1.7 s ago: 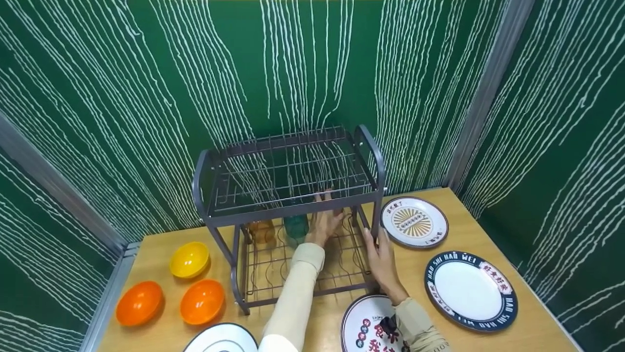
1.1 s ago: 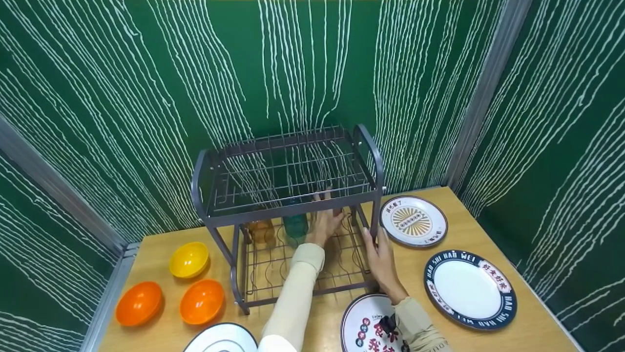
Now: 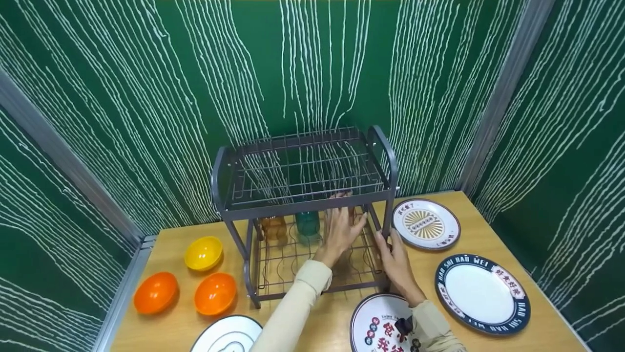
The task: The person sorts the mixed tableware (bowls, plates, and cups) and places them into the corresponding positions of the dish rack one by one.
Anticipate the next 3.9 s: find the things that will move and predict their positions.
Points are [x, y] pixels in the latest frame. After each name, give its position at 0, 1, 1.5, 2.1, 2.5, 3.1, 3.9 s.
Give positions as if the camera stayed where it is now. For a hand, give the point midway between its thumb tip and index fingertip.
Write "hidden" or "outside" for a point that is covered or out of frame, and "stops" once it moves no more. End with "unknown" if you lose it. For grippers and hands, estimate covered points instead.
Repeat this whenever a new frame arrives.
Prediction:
left hand: [371, 201] [343, 233] [280, 258] [231, 274] [214, 281] [213, 288] [210, 299]

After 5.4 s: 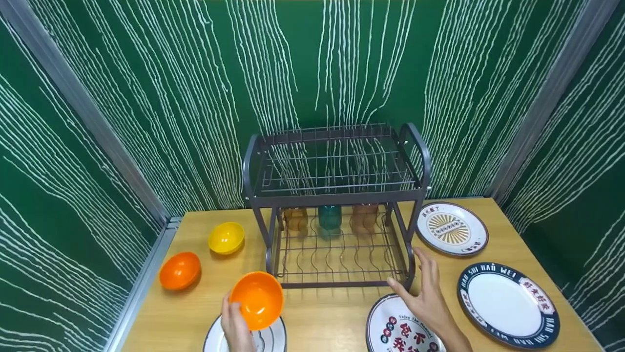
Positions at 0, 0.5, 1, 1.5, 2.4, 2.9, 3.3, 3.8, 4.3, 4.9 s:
orange plastic bowl: [257, 300] [291, 304] [324, 306] [339, 307] [342, 298] [349, 292] [355, 285] [368, 268] [376, 258] [373, 254]
left hand: [246, 293] [285, 287] [323, 284] [343, 284] [357, 285] [363, 286] [346, 282] [301, 278] [252, 277] [226, 283]
right hand: [415, 261] [396, 271] [371, 284] [345, 299] [350, 295] [358, 291] [364, 282] [377, 266] [385, 256] [383, 251]

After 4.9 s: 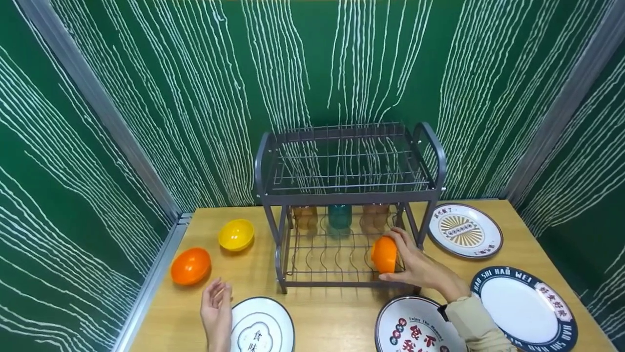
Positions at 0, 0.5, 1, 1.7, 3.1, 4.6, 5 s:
orange plastic bowl: [190, 266] [190, 266] [190, 266] [190, 266] [192, 266] hidden [243, 286]
left hand: [236, 279] [227, 281] [210, 283] [185, 288] [190, 277] unknown
right hand: [394, 252] [395, 250] [394, 250] [399, 251] [389, 250] [374, 264] [369, 270]

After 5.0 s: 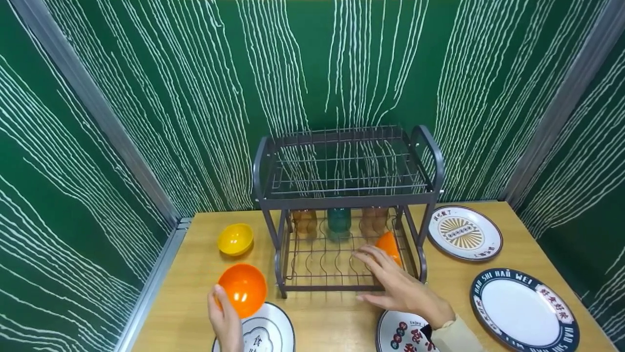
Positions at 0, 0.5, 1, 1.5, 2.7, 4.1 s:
orange plastic bowl: [241, 290] [277, 288] [303, 287] [317, 289] [333, 279] [361, 261]
left hand: [232, 284] [267, 276] [296, 272] [313, 273] [345, 269] [233, 265]
right hand: [368, 273] [357, 279] [345, 283] [333, 289] [340, 282] [372, 257]

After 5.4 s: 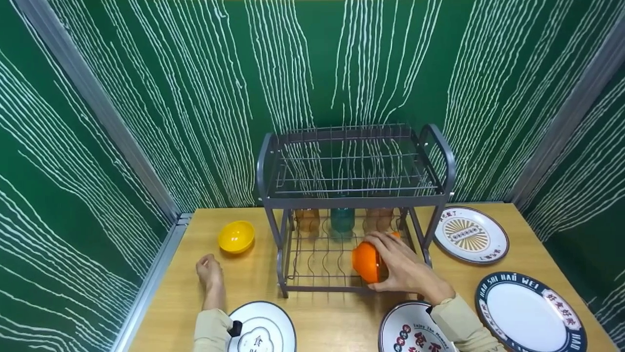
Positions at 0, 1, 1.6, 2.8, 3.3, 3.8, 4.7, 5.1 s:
yellow plastic bowl: [236, 237] [236, 236] [237, 236] [239, 235] [239, 236] [227, 236] [222, 249] [225, 254]
left hand: [222, 253] [231, 243] [233, 238] [233, 239] [235, 239] [223, 237] [216, 241] [215, 248]

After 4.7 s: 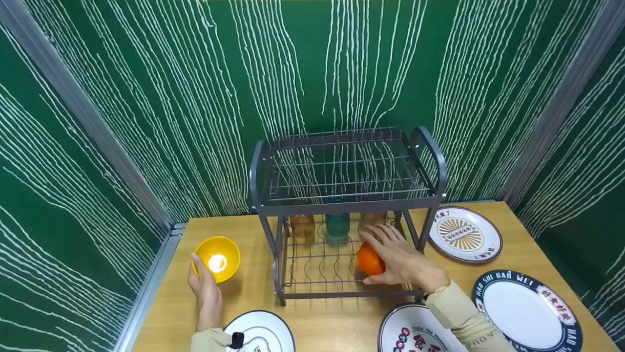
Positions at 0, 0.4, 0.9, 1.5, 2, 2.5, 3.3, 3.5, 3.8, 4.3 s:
yellow plastic bowl: [217, 259] [220, 264] [229, 275] [254, 284] [282, 288] [303, 292] [312, 291] [311, 286] [313, 285] [327, 279]
left hand: [211, 251] [210, 258] [215, 268] [241, 275] [272, 271] [297, 274] [318, 278] [324, 279] [332, 279] [337, 274]
right hand: [374, 254] [371, 256] [365, 262] [349, 274] [330, 285] [317, 295] [315, 292] [318, 288] [321, 287] [334, 280]

